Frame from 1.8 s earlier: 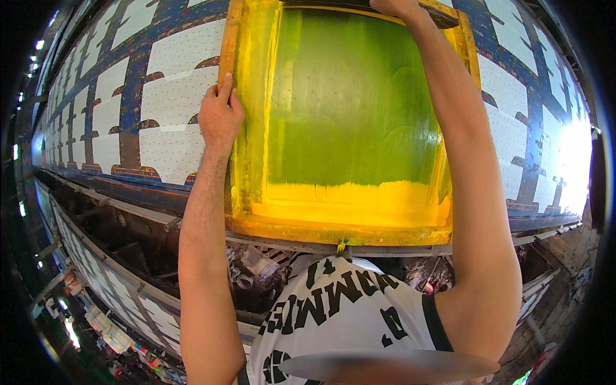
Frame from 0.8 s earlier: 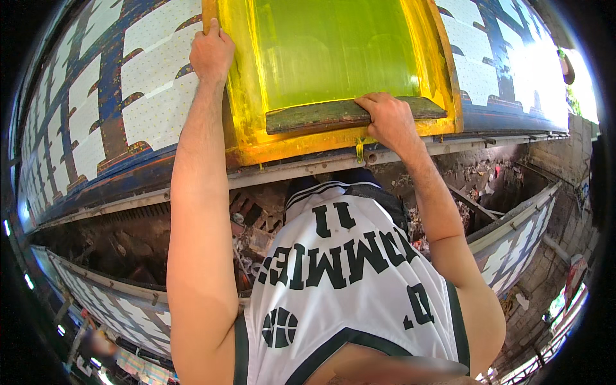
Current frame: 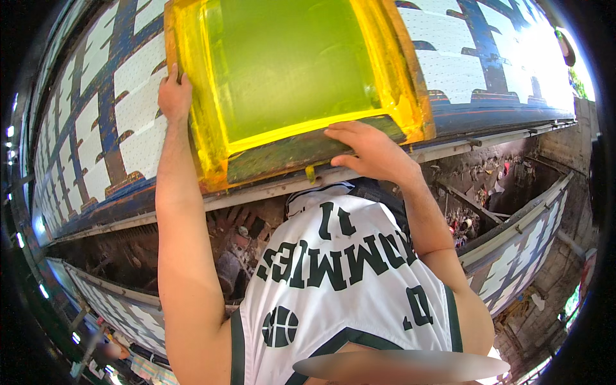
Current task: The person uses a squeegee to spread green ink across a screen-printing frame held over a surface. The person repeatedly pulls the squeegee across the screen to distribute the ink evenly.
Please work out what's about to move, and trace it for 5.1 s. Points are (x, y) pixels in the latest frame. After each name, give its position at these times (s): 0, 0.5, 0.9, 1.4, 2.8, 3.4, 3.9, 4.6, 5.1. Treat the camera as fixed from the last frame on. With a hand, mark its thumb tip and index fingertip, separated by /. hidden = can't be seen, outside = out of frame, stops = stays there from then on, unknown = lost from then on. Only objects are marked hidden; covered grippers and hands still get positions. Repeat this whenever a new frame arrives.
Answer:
yellow wooden screen-printing frame: (292, 63) (298, 57) (296, 54) (304, 46) (440, 46) (425, 44) (431, 45) stops
dark wooden squeegee: (316, 148) (319, 146) (320, 148) (331, 146) (465, 120) (468, 119) (462, 113) (458, 108) (429, 10)
left hand: (185, 75)/(175, 64) (181, 80)/(171, 70) (180, 81)/(170, 71) (175, 79)/(161, 72) (334, 30)/(318, 18) (348, 28)/(332, 16) (352, 27)/(337, 14) stops
right hand: (339, 157)/(336, 129) (406, 89)/(418, 75) (404, 93)/(410, 73) (418, 86)/(424, 62) (497, 92)/(497, 79) (481, 118)/(478, 95) (475, 119)/(465, 105) (469, 113)/(461, 97) (435, 16)/(430, 10)

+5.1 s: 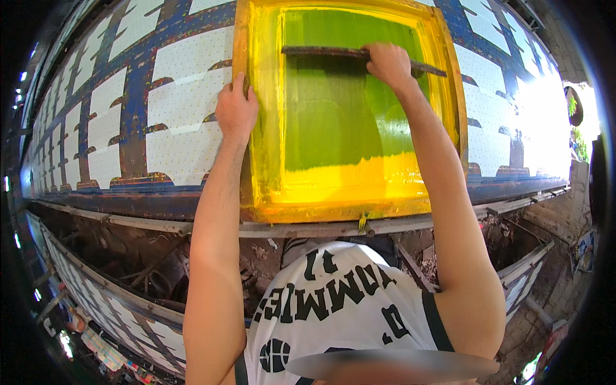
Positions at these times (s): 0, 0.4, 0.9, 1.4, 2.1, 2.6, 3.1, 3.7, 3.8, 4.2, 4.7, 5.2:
yellow wooden screen-printing frame: (351, 104) (351, 100) (352, 98) (351, 99) (357, 103) (356, 101) (348, 97) (364, 96) (365, 96) (383, 90) (468, 104) (483, 114)
dark wooden squeegee: (366, 55) (358, 23) (358, 5) (359, 29) (368, 178) (368, 191) (349, 190) (364, 199) (365, 199) (375, 202) (463, 190) (478, 192)
left hand: (251, 89)/(240, 75) (246, 92)/(236, 77) (245, 93)/(235, 79) (248, 91)/(237, 76) (254, 84)/(243, 71) (252, 85)/(239, 70) (243, 85)/(230, 71) (241, 89)/(228, 75) (240, 90)/(227, 76) (243, 81)/(227, 64) (374, 74)/(360, 53) (408, 87)/(397, 67)
right hand: (373, 62)/(370, 55) (361, 28)/(362, 24) (363, 9)/(361, 5) (364, 33)/(362, 27) (380, 186)/(372, 172) (380, 201)/(368, 183) (453, 176)/(462, 161) (445, 177)/(455, 155) (447, 178)/(456, 155) (463, 177)/(473, 153) (508, 172)/(515, 155) (513, 174)/(517, 158)

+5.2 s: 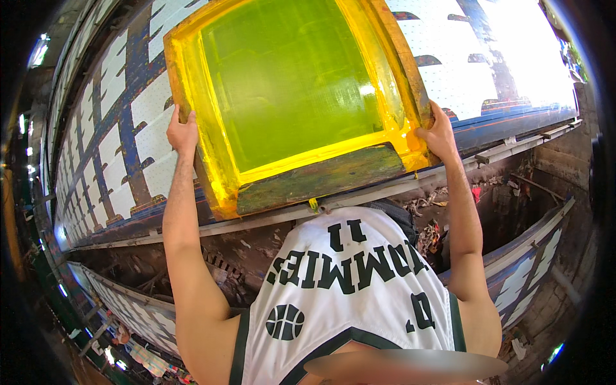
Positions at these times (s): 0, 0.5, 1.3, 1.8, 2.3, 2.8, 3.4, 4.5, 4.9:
yellow wooden screen-printing frame: (287, 79) (288, 85) (294, 89) (290, 89) (285, 89) (288, 86) (291, 91) (294, 87) (292, 80)
dark wooden squeegee: (321, 178) (321, 178) (315, 171) (316, 166) (295, 93) (267, 6) (275, 21) (317, 167) (324, 175)
left hand: (193, 113)/(177, 104) (195, 114)/(180, 106) (199, 107)/(187, 101) (203, 106)/(191, 99) (204, 110)/(191, 96) (202, 114)/(188, 100) (201, 113)/(188, 100) (201, 105)/(188, 94) (197, 109)/(184, 98)
right hand: (418, 129)/(424, 100) (416, 130)/(423, 99) (337, 176)/(315, 160) (337, 170)/(320, 154) (312, 97)/(295, 83) (276, 4)/outside (284, 14)/(283, 11) (332, 167)/(320, 158) (348, 172)/(344, 147)

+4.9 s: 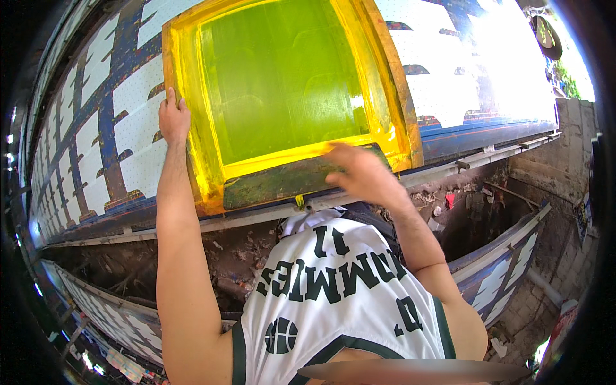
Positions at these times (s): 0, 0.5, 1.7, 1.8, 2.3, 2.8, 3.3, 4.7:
yellow wooden screen-printing frame: (281, 79) (283, 78) (409, 55) (419, 56) (428, 62) (430, 64) (413, 72) (414, 65)
dark wooden squeegee: (306, 176) (307, 177) (425, 144) (435, 145) (446, 146) (447, 145) (453, 140) (412, 18)
left hand: (182, 100)/(170, 88) (180, 103)/(168, 91) (282, 52)/(267, 36) (298, 50)/(284, 35) (312, 55)/(299, 39) (321, 55)/(306, 40) (330, 51)/(315, 35) (331, 54)/(324, 35)
right hand: (336, 172)/(333, 147) (395, 116)/(408, 103) (485, 103)/(488, 94) (489, 105)/(491, 96) (491, 108)/(493, 102) (494, 103)/(498, 93) (463, 149)/(455, 133) (419, 25)/(414, 18)

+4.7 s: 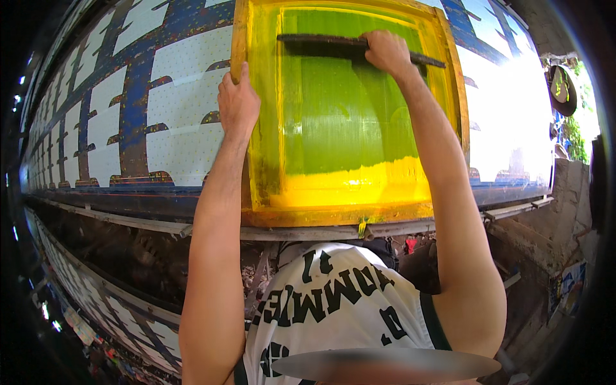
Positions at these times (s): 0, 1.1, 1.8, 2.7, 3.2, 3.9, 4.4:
dark wooden squeegee: (363, 43) (349, 9) (345, 129) (361, 162) (375, 22) (379, 36) (382, 141)
left hand: (244, 86)/(243, 65) (241, 88)/(240, 69) (236, 81)/(234, 66) (244, 77)/(235, 66) (238, 84)/(229, 73) (236, 83)/(227, 73) (243, 75)/(234, 65)
right hand: (370, 51)/(366, 43) (350, 3)/outside (357, 131)/(348, 125) (378, 167)/(363, 154) (375, 30)/(374, 23) (380, 37)/(383, 33) (386, 151)/(388, 145)

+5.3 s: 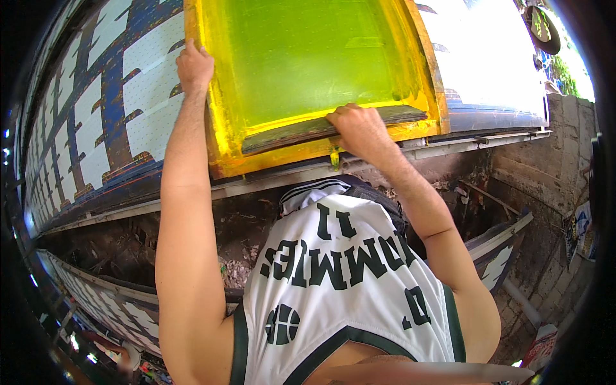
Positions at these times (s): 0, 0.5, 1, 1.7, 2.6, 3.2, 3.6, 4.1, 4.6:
yellow wooden screen-printing frame: (310, 56) (303, 52) (318, 39) (358, 28) (445, 43) (420, 52) (434, 48) stops
dark wooden squeegee: (334, 126) (321, 140) (333, 139) (367, 130) (457, 123) (434, 129) (469, 114) (472, 110) (467, 108)
left hand: (203, 48)/(190, 42) (196, 51)/(182, 45) (195, 53)/(179, 49) (209, 36)/(191, 28) (345, 17)/(324, 2) (353, 19)/(334, 4) (363, 17)/(346, 3) stops
right hand: (344, 137)/(335, 121) (416, 90)/(425, 73) (420, 80)/(428, 70) (459, 71)/(462, 62) (497, 89)/(500, 78) (498, 103)/(502, 86) (481, 118)/(474, 106) (486, 114)/(479, 104) (479, 113)/(473, 97)

